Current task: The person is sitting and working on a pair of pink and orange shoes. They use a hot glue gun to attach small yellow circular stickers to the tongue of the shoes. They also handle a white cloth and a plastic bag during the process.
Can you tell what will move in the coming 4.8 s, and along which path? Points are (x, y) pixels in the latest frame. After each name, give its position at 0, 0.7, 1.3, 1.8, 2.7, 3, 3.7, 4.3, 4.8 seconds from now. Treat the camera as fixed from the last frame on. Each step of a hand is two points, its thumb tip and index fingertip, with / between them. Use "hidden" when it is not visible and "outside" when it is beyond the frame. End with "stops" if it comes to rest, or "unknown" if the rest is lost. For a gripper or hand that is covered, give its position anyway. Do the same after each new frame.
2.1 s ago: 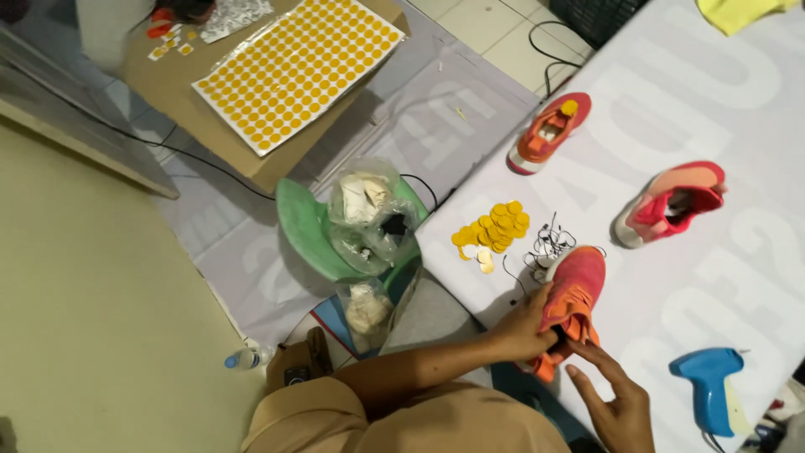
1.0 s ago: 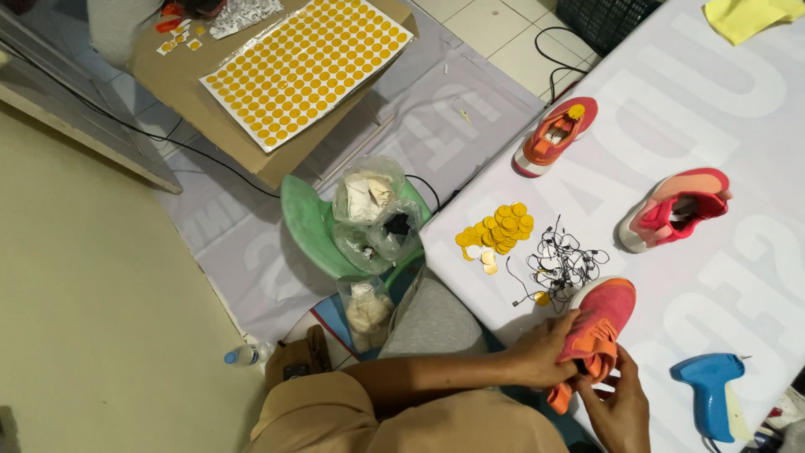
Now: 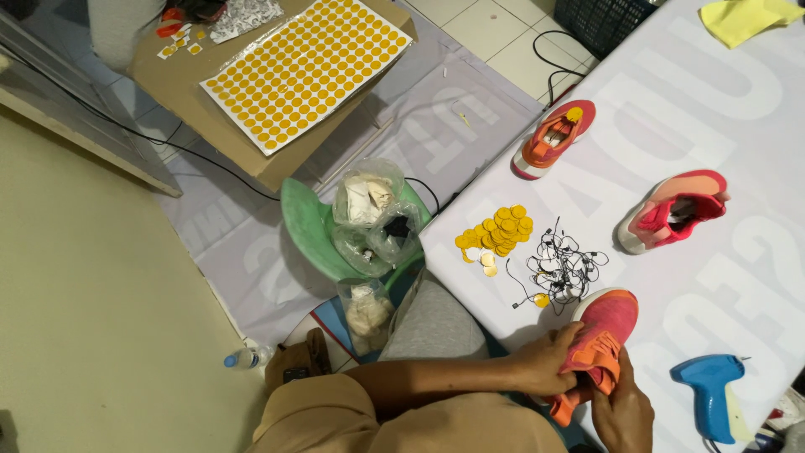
pink sneaker with orange laces and strap: (596, 350) (597, 346) (600, 350) (598, 357) (604, 361) (603, 358) (603, 360) (585, 356) (580, 359)
left hand: (570, 380)/(578, 322) (563, 369)/(577, 318) (564, 372)/(581, 321) (563, 371)/(584, 328) (564, 377)/(594, 330) (573, 383)/(593, 328) (575, 387)/(592, 333) (559, 372)/(573, 329) (565, 375)/(575, 329)
right hand: (600, 385)/(624, 351) (599, 385)/(621, 348) (600, 388)/(621, 354) (600, 399)/(621, 367) (603, 405)/(629, 373) (601, 403)/(631, 371) (602, 405)/(634, 374) (589, 394)/(608, 368) (589, 391)/(606, 371)

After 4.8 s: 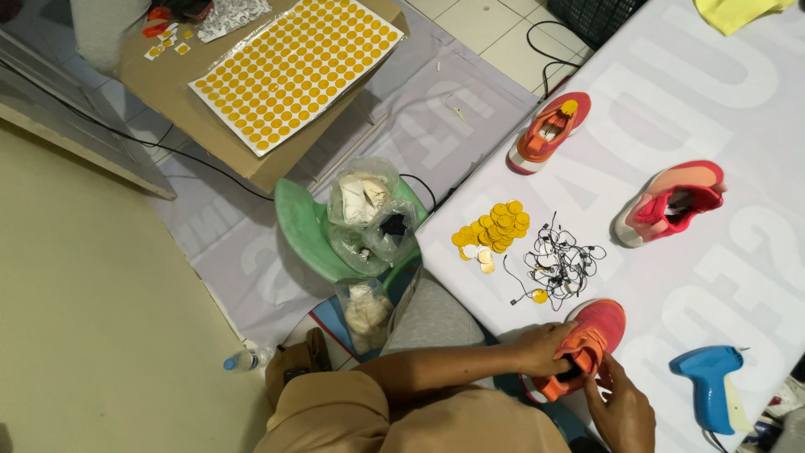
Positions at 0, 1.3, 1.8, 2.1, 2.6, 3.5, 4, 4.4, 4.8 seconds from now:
pink sneaker with orange laces and strap: (580, 350) (575, 348) (594, 362) (620, 359) (607, 340) stops
white wad of stuffing paper: (355, 199) (355, 199) (355, 199) (355, 199) (355, 199) (356, 188) (372, 197) (379, 201) (361, 199)
left hand: (565, 366)/(574, 320) (553, 355)/(570, 324) (549, 346)/(549, 347) (512, 322)/(501, 335) (464, 311)/(477, 302) (378, 196)/(371, 195) (396, 201)/(386, 211) (402, 204)/(399, 217) (380, 206)/(383, 223)
right hand: (589, 382)/(606, 361) (595, 374)/(602, 351) (601, 383)/(620, 363) (650, 379)/(659, 362) (606, 345)/(637, 311) (444, 320)/(446, 285) (442, 321)/(443, 290) (440, 323)/(442, 294) (435, 329)/(436, 298)

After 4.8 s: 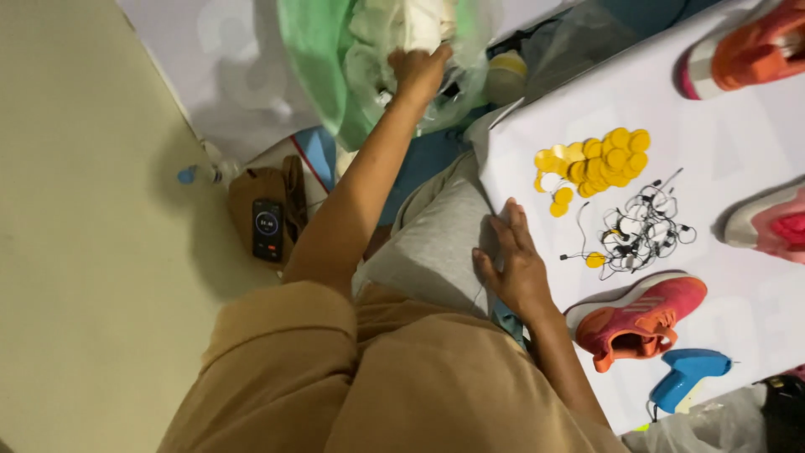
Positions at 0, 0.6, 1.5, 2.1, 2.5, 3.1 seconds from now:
white wad of stuffing paper: (423, 25) (481, 76) (689, 389) (648, 385) (649, 383) (667, 389)
left hand: (447, 48)/(437, 73) (464, 121)/(474, 119) (651, 409)/(648, 346) (631, 399)/(636, 368) (627, 392)/(628, 368) (616, 384)/(619, 387)
right hand: (479, 256)/(492, 220) (504, 258)/(519, 217) (653, 387)/(666, 348) (602, 396)/(630, 359) (607, 388)/(624, 362) (611, 397)/(653, 377)

